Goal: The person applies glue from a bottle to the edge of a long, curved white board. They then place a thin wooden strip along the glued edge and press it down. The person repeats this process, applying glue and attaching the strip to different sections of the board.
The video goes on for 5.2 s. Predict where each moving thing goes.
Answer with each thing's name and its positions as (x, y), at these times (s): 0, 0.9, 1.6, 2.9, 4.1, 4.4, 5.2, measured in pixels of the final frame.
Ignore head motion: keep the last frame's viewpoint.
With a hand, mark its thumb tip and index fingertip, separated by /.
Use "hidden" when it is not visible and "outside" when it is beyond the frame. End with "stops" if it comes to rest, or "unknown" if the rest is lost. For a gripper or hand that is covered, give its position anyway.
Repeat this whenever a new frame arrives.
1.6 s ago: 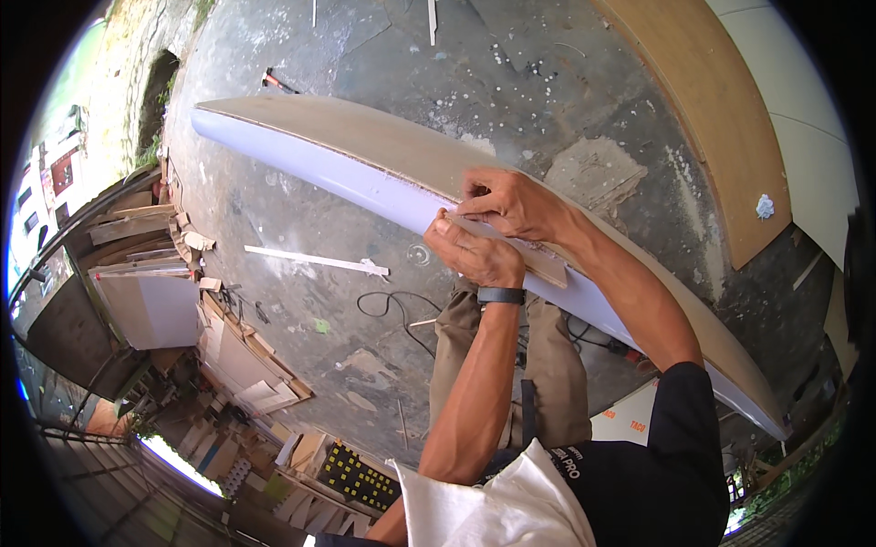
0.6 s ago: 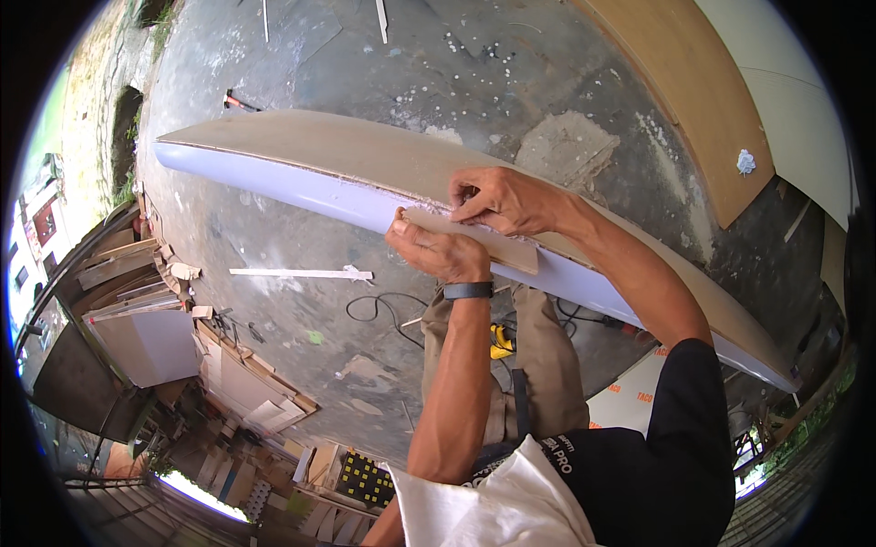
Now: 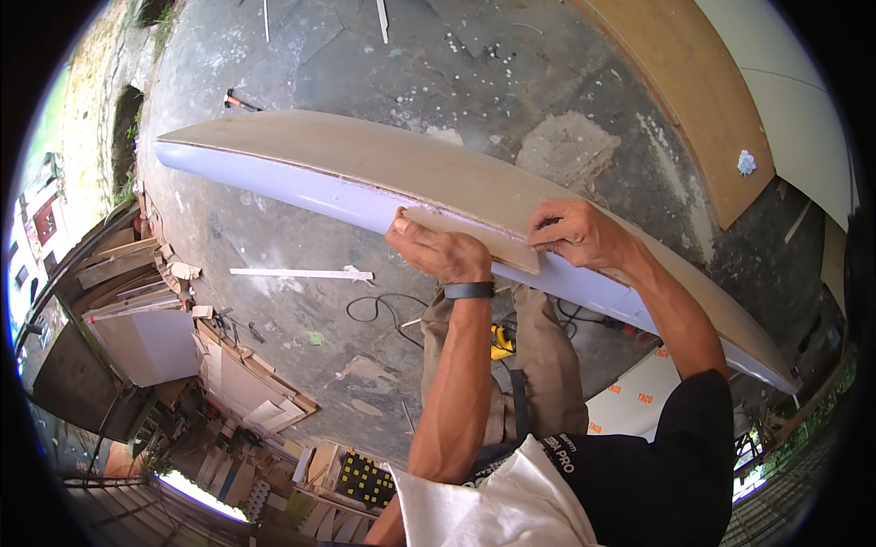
thin wooden strip: (475, 238) (476, 236) (477, 237) (476, 233) (473, 233) (483, 221) (584, 223)
left hand: (397, 225)/(407, 211) (394, 223)/(407, 211) (400, 218)/(406, 210) (401, 220)/(410, 212) (400, 232)/(408, 211) (387, 264)/(399, 253) (405, 184)/(414, 189)
right hand: (549, 247)/(531, 243) (504, 235)/(507, 222) (422, 204)/(432, 189) (413, 203)/(422, 185) (498, 236)/(499, 236) (513, 235)/(514, 234) (575, 235)/(585, 192)

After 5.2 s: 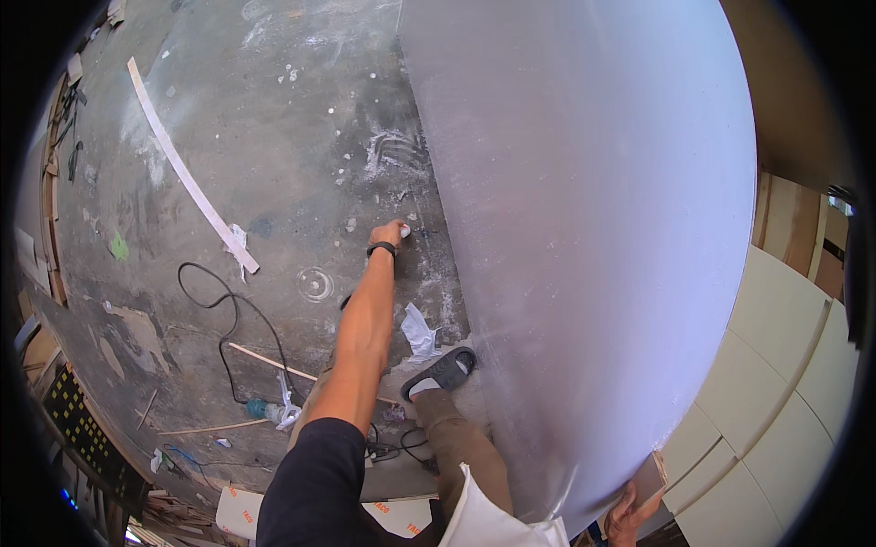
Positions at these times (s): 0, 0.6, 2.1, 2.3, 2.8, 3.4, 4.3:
thin wooden strip: (646, 481) (617, 470) (619, 470) (617, 473) (617, 475) (636, 487) (622, 471)
small white glue bottle: (405, 230) (358, 252) (677, 440) (670, 440) (681, 450) (684, 443) (651, 460)
left hand: (394, 220)/(392, 232) (364, 251)/(358, 244) (678, 439)/(684, 433) (669, 441)/(675, 433) (684, 452)/(682, 440) (681, 448)/(679, 433) (667, 463)/(653, 434)
right hand: (630, 482)/(660, 466) (614, 479)/(626, 482) (611, 479)/(618, 474) (608, 481)/(617, 477) (610, 481)/(615, 481) (670, 464)/(684, 441) (648, 466)/(646, 461)

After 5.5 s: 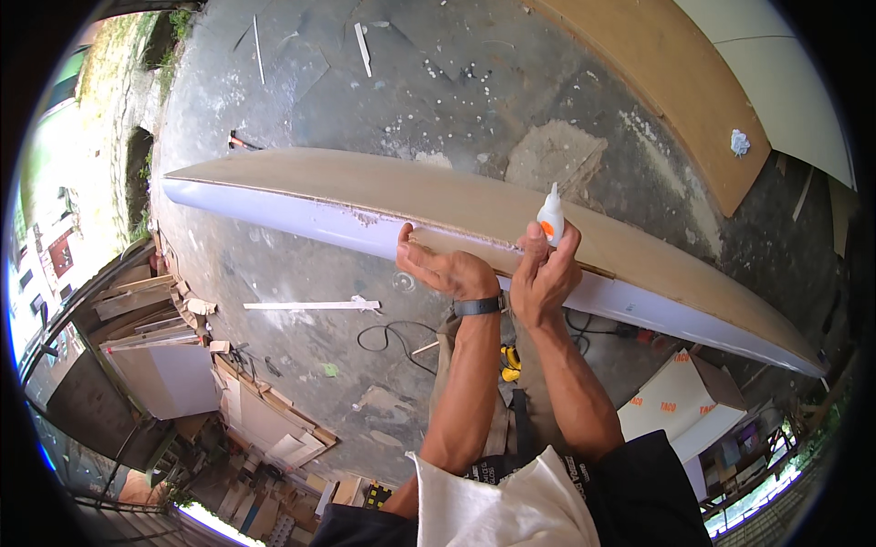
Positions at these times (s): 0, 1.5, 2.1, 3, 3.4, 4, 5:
small white glue bottle: (550, 219) (537, 224) (537, 223) (520, 215) (531, 218) (549, 227) (551, 226)
right hand: (529, 227)/(548, 218) (518, 255)/(524, 241) (517, 251)/(520, 235) (504, 249)/(510, 230) (517, 251)/(514, 234) (526, 250)/(526, 237) (524, 251)/(531, 237)

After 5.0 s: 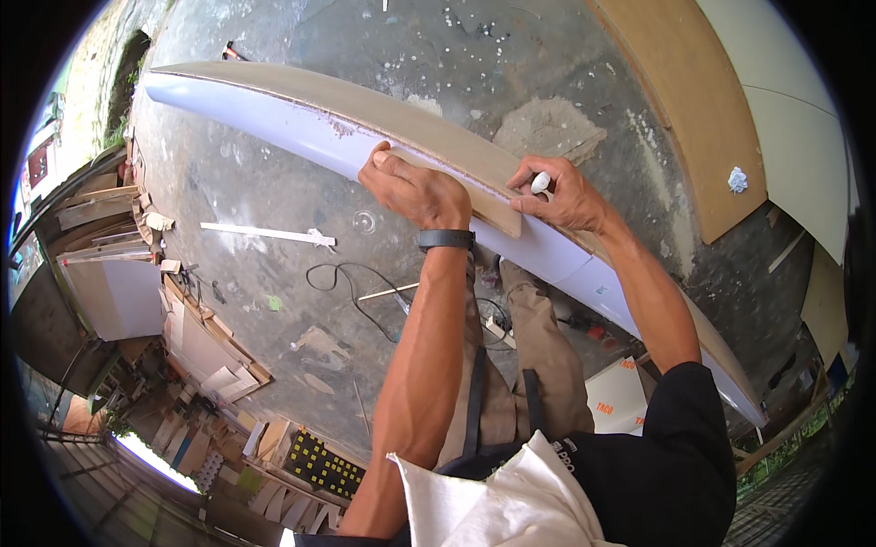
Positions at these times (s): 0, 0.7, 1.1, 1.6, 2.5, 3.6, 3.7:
small white glue bottle: (541, 183) (470, 147) (475, 148) (407, 110) (522, 175) (581, 192) (577, 191)
right hand: (506, 202)/(517, 191) (437, 166)/(453, 154) (441, 168)/(459, 158) (378, 133)/(404, 126) (487, 196)/(504, 180) (588, 198)/(566, 184) (583, 197)/(562, 182)

